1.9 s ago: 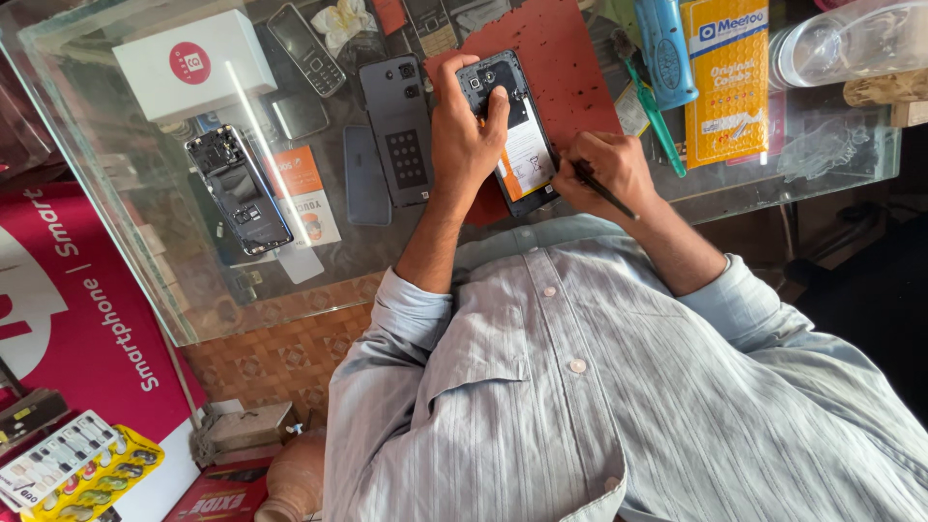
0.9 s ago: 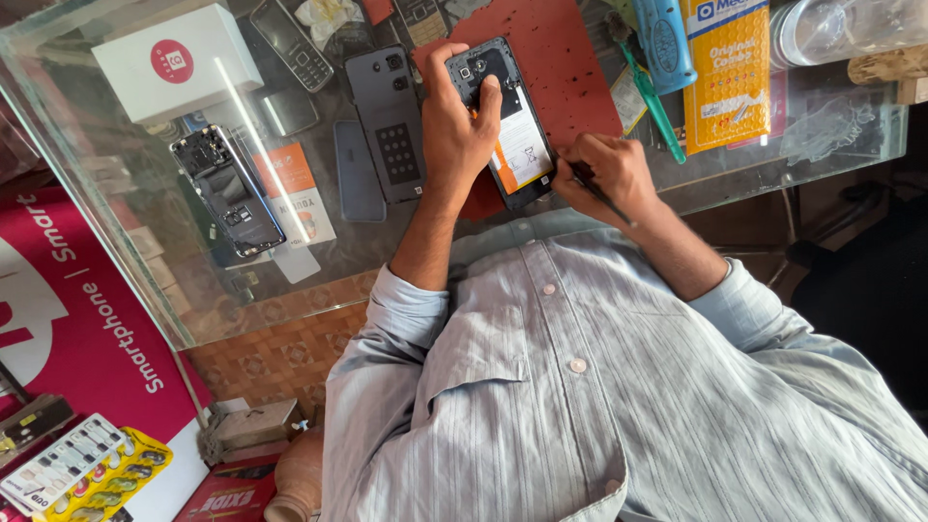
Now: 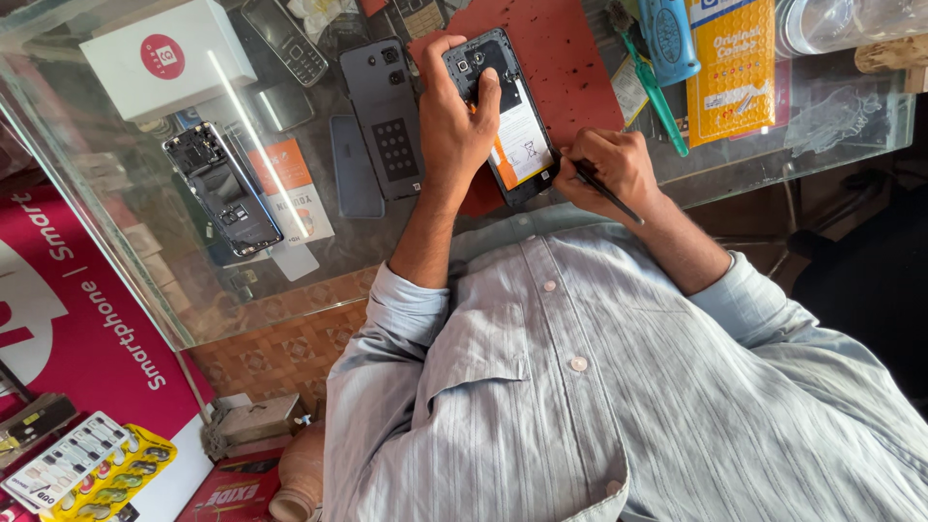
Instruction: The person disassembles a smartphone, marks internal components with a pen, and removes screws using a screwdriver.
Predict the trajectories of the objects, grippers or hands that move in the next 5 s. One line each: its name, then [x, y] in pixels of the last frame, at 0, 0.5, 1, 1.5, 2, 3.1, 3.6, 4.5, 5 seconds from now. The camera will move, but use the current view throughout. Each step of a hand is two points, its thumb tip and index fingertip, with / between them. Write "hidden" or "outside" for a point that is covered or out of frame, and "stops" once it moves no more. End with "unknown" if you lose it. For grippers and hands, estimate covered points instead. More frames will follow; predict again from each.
thin black tweezers: [603, 190] [604, 190] [608, 189] [618, 215] [616, 210] [615, 207] stops
right hand: [564, 159]/[583, 164] [564, 160]/[581, 166] [569, 161]/[588, 165] [580, 189]/[591, 189] [578, 181]/[590, 183] [576, 176]/[592, 182] [569, 171]/[588, 175] stops

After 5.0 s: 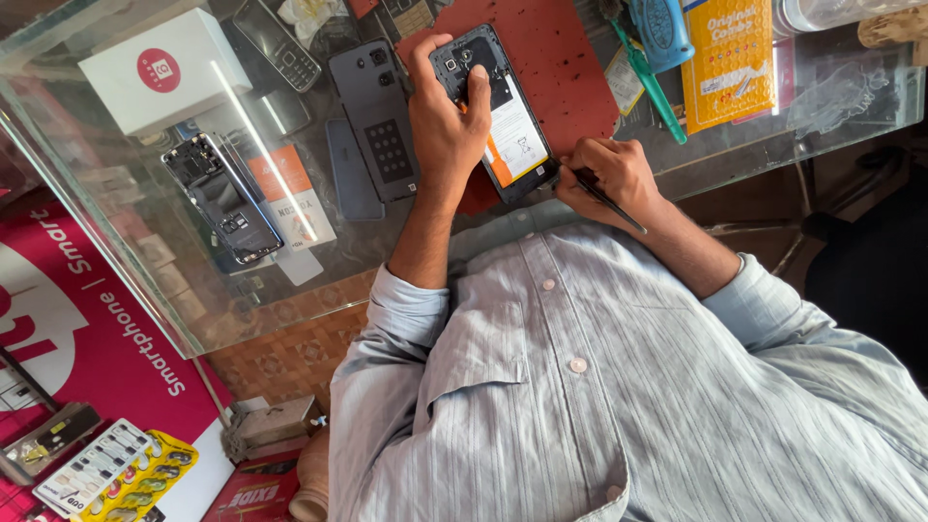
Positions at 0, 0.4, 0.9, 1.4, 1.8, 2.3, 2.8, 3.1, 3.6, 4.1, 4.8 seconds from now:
thin black tweezers: [606, 199] [596, 195] [598, 195] [601, 193] [604, 194] [606, 194] [604, 195] [601, 193] [597, 186] [596, 182] [580, 148]
right hand: [564, 168]/[583, 171] [558, 166]/[575, 167] [560, 167]/[574, 165] [560, 166]/[577, 166] [563, 167]/[578, 166] [563, 166]/[581, 167] [560, 166]/[579, 168] [560, 162]/[576, 163] [556, 158]/[571, 158] [556, 154]/[572, 155] [541, 126]/[549, 118]

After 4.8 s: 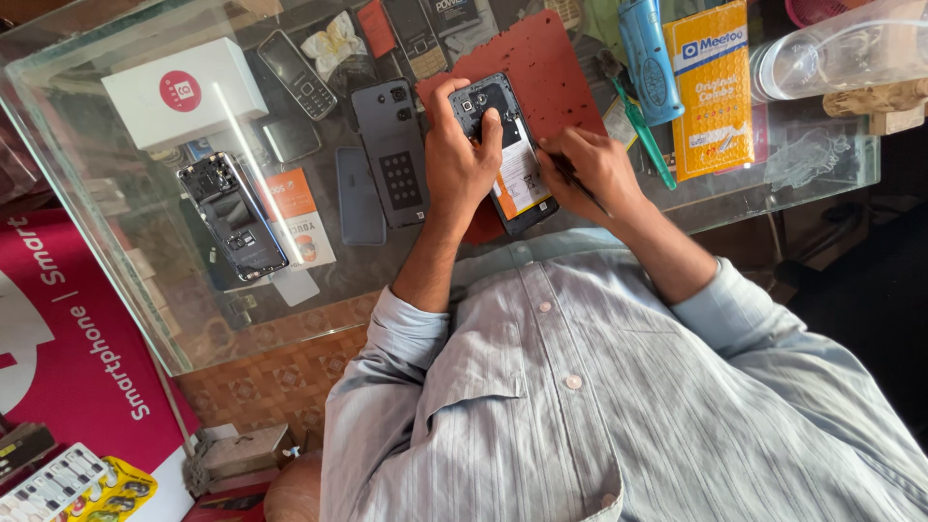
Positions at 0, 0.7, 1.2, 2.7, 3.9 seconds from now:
thin black tweezers: [577, 181] [559, 143] [559, 138] [560, 140] [557, 132]
right hand: [543, 159]/[551, 152] [523, 116]/[535, 112] [521, 109]/[536, 110] [524, 112]/[543, 112] [522, 101]/[536, 98]

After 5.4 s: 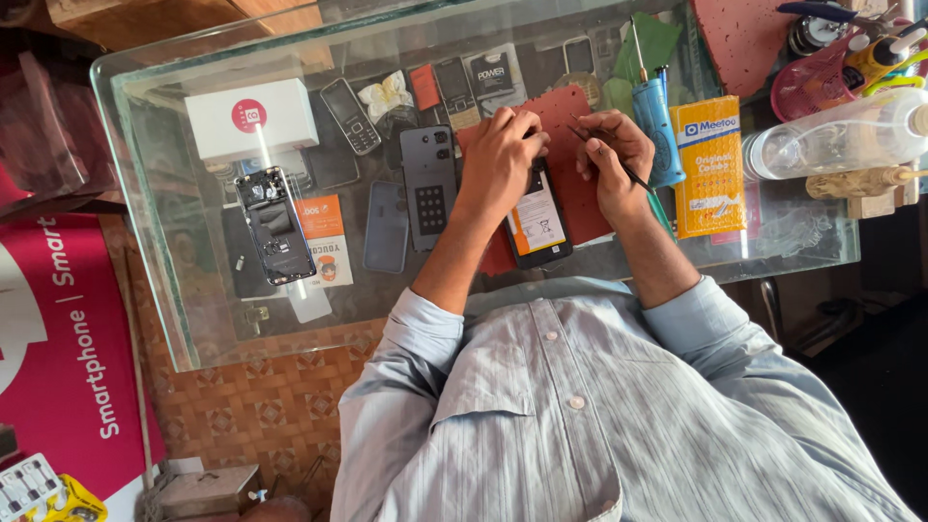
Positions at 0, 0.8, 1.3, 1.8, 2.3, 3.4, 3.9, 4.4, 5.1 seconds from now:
thin black tweezers: [612, 157] [598, 163] [570, 179] [578, 169] stops
left hand: [540, 149]/[543, 141] [496, 126]/[448, 64] [512, 159]/[479, 154] [528, 167]/[515, 168] stops
right hand: [592, 138]/[585, 125] [571, 143]/[569, 127] [543, 167]/[545, 151] [549, 154]/[561, 147] stops

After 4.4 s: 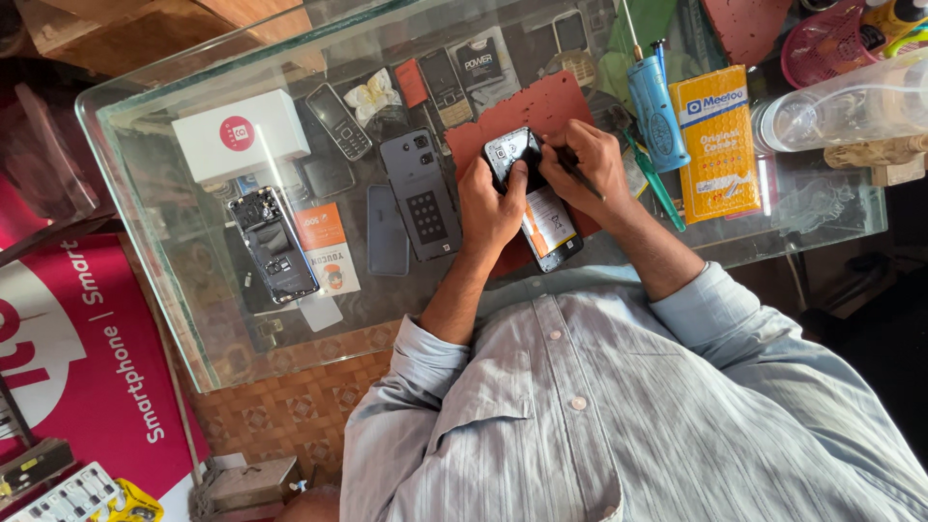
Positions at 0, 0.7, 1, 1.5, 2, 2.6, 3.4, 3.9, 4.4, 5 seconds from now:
opened smartphone with white and orange battery: [534, 199] [533, 198] [534, 198] [533, 199] [531, 201] [518, 182] [513, 213] stops
thin black tweezers: [571, 170] [573, 170] [572, 172] [571, 173] [580, 189] [644, 271] [613, 231] [608, 231] [608, 225] [618, 229]
left hand: [521, 164]/[512, 166] [521, 164]/[510, 170] [522, 165]/[511, 170] [522, 165]/[513, 172] [520, 166]/[509, 172] [499, 158]/[485, 148] [480, 219]/[470, 200] [479, 226]/[467, 207] stops
right hand: [547, 151]/[557, 148] [545, 151]/[553, 146] [546, 154]/[555, 147] [549, 156]/[557, 151] [549, 179]/[565, 174] [609, 250]/[622, 252] [585, 203]/[597, 205] stops

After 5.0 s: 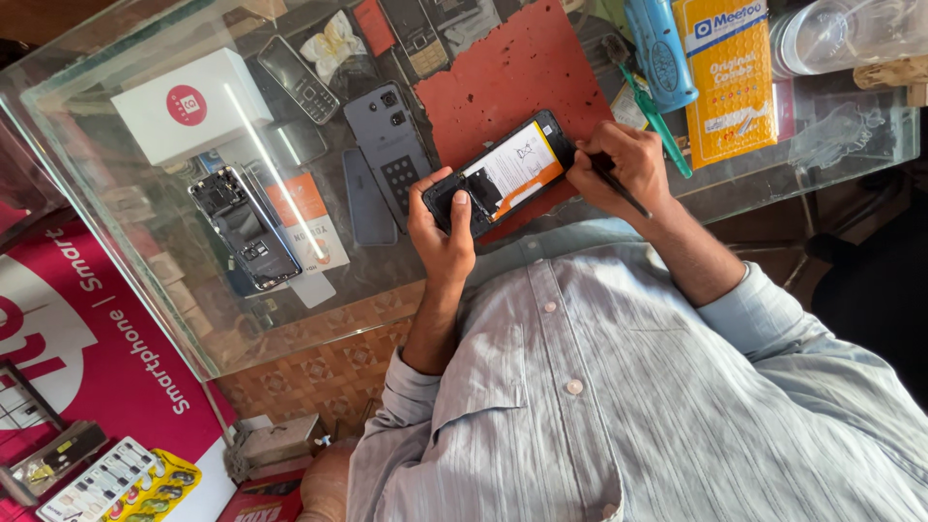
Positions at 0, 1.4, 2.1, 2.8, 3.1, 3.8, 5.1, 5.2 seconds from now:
thin black tweezers: [615, 183] [611, 187] [609, 185] [593, 222] [588, 218] [629, 190] [606, 185] [613, 192]
left hand: [461, 192]/[448, 172] [461, 190]/[447, 170] [472, 183]/[445, 160] [559, 182]/[553, 165] [546, 160]/[545, 176] [517, 142]/[472, 97] [525, 203]/[520, 157] [525, 204]/[520, 156]
right hand: [578, 151]/[594, 154] [578, 158]/[589, 155] [584, 158]/[593, 153] [563, 199]/[577, 189] [566, 198]/[574, 190] [596, 159]/[608, 151] [578, 153]/[581, 141] [579, 154]/[583, 145]

